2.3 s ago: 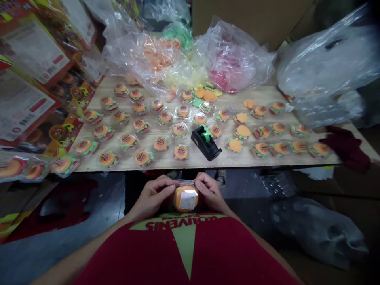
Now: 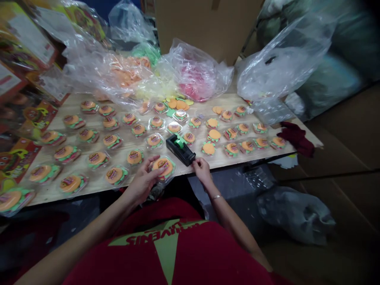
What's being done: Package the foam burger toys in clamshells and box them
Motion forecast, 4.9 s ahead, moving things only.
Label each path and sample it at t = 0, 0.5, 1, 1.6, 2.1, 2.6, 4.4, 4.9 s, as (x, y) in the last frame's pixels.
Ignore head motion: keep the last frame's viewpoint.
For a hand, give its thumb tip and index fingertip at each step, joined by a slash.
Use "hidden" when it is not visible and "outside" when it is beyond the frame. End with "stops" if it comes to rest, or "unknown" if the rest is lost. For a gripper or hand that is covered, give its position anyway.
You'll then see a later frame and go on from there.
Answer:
foam burger in clear clamshell: (162, 169) (162, 170) (163, 160) (170, 127) (191, 104) stops
foam burger in clear clamshell: (212, 123) (212, 123) (212, 123) (212, 123) (212, 123) (215, 113) (151, 277) outside
left hand: (167, 169)/(161, 157) (164, 169)/(157, 157) (168, 157)/(153, 148) (175, 119)/(167, 117) (196, 96)/(194, 98) (180, 93)/(176, 103) (140, 239)/(164, 230) unknown
right hand: (191, 162)/(193, 166) (173, 174)/(175, 178) (177, 157)/(175, 163) (200, 125)/(198, 128) (205, 114)/(208, 116) (218, 103)/(216, 106) unknown

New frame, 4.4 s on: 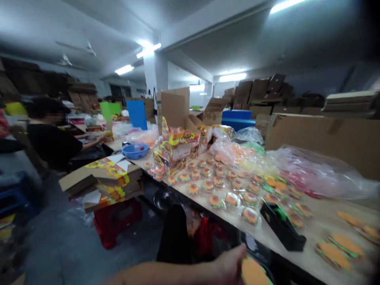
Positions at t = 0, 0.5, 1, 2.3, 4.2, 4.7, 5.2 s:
foam burger in clear clamshell: (255, 272) (245, 270) (234, 267) (234, 247) (250, 261) outside outside

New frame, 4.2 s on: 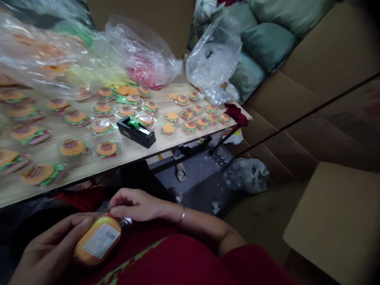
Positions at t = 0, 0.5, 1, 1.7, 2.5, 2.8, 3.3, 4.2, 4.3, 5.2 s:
foam burger in clear clamshell: (99, 239) (130, 224) (144, 240) (131, 235) (127, 252) (126, 255) (126, 263) (131, 242) (130, 239) (99, 210)
right hand: (107, 213)/(111, 210) (136, 209)/(141, 207) (142, 224)/(146, 221) (133, 209)/(141, 213) (119, 233)/(125, 234) (119, 236)/(124, 237) (119, 247)/(121, 249) (125, 222)/(125, 226) (124, 219)/(125, 223) (119, 211)/(111, 206)

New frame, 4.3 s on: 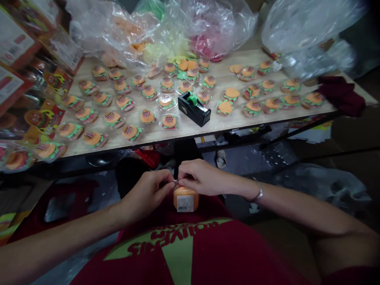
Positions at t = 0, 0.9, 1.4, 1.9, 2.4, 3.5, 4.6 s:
foam burger in clear clamshell: (186, 199) (168, 167) (165, 166) (167, 172) (174, 156) (186, 159) (236, 75)
left hand: (176, 183)/(173, 192) (168, 165)/(165, 152) (166, 154)/(166, 153) (168, 160)/(168, 160) (175, 143)/(175, 143) (193, 146)/(187, 146) (196, 131)/(196, 131)
right hand: (182, 181)/(182, 185) (182, 174)/(177, 167) (179, 149)/(180, 154) (203, 104)/(207, 111) (202, 118)/(206, 124) (192, 147)/(193, 150) (232, 68)/(234, 71)

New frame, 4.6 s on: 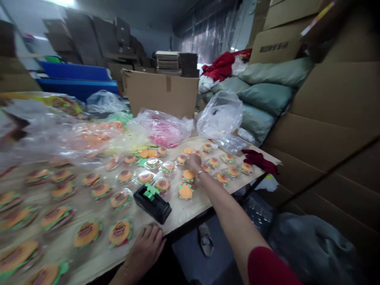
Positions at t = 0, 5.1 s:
left hand: (160, 238)/(160, 235) (161, 246)/(175, 233)

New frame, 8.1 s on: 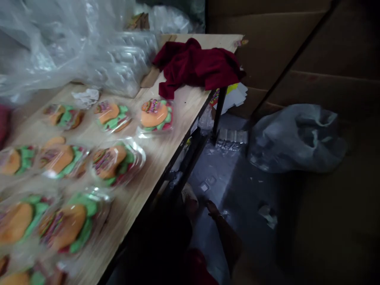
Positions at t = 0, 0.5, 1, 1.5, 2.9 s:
empty clear plastic clamshell: (207, 185) (206, 193) (206, 203) hidden hidden

